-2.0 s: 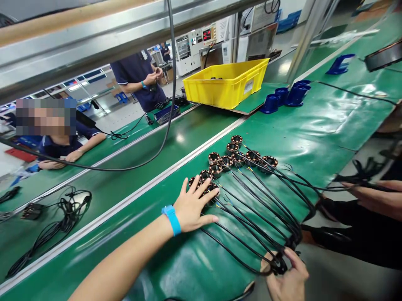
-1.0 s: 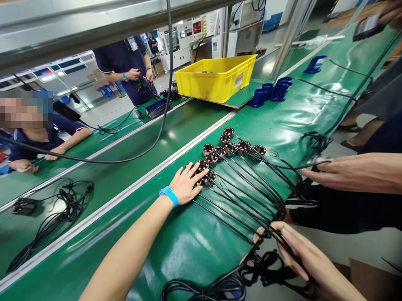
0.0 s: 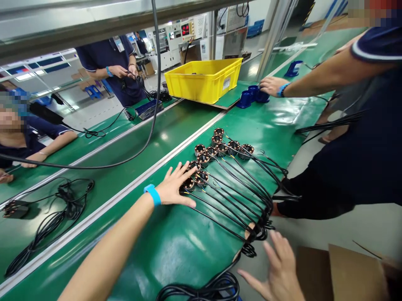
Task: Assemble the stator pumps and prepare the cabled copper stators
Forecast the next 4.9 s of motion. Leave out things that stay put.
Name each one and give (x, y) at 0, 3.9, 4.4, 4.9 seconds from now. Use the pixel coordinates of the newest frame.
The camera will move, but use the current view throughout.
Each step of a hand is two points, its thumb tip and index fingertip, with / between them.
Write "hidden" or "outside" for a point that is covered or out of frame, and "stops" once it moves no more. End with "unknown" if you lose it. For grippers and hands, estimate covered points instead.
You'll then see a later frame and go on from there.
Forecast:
copper stator with black cable: (20, 209) hidden hidden outside
copper stator with black cable: (11, 210) hidden hidden outside
left hand: (196, 206)/(199, 170) outside outside outside

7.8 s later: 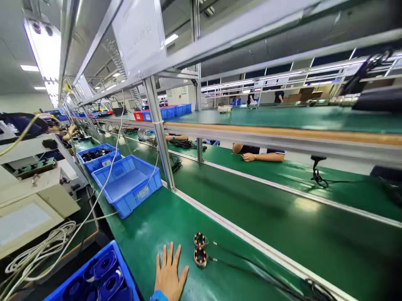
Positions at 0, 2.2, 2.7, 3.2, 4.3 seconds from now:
left hand: (186, 269)/(180, 247) (170, 118)/(166, 118) (174, 105)/(172, 106) (218, 191)/(214, 193) outside

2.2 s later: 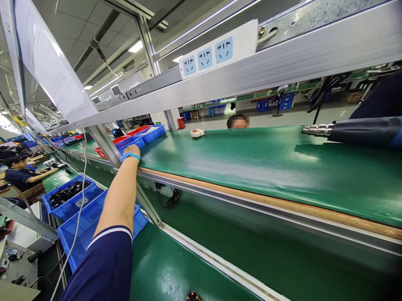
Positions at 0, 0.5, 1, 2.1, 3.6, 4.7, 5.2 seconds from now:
left hand: (140, 150)/(135, 150) (137, 141)/(137, 141) outside/(188, 300) outside outside outside outside

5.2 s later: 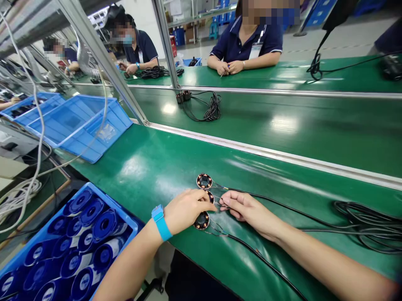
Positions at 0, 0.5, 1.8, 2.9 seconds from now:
copper stator with black cable: (180, 98) (180, 98) (180, 98) (260, 89)
copper stator with black cable: (187, 95) (187, 95) (187, 95) (244, 89)
left hand: (202, 206)/(217, 211) (206, 191)/(212, 188) (184, 163)/(185, 156) (204, 152)/(203, 143)
right hand: (221, 198)/(221, 207) (223, 179)/(220, 185) (246, 121)/(244, 117) outside

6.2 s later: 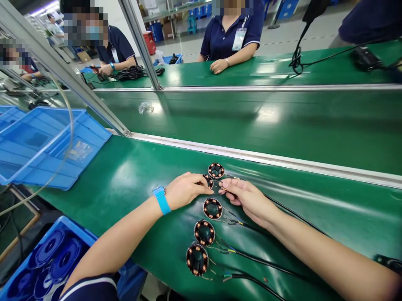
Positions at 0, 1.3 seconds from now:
left hand: (205, 190)/(214, 194) (219, 179)/(225, 177)
right hand: (221, 183)/(220, 187) (237, 166)/(234, 171)

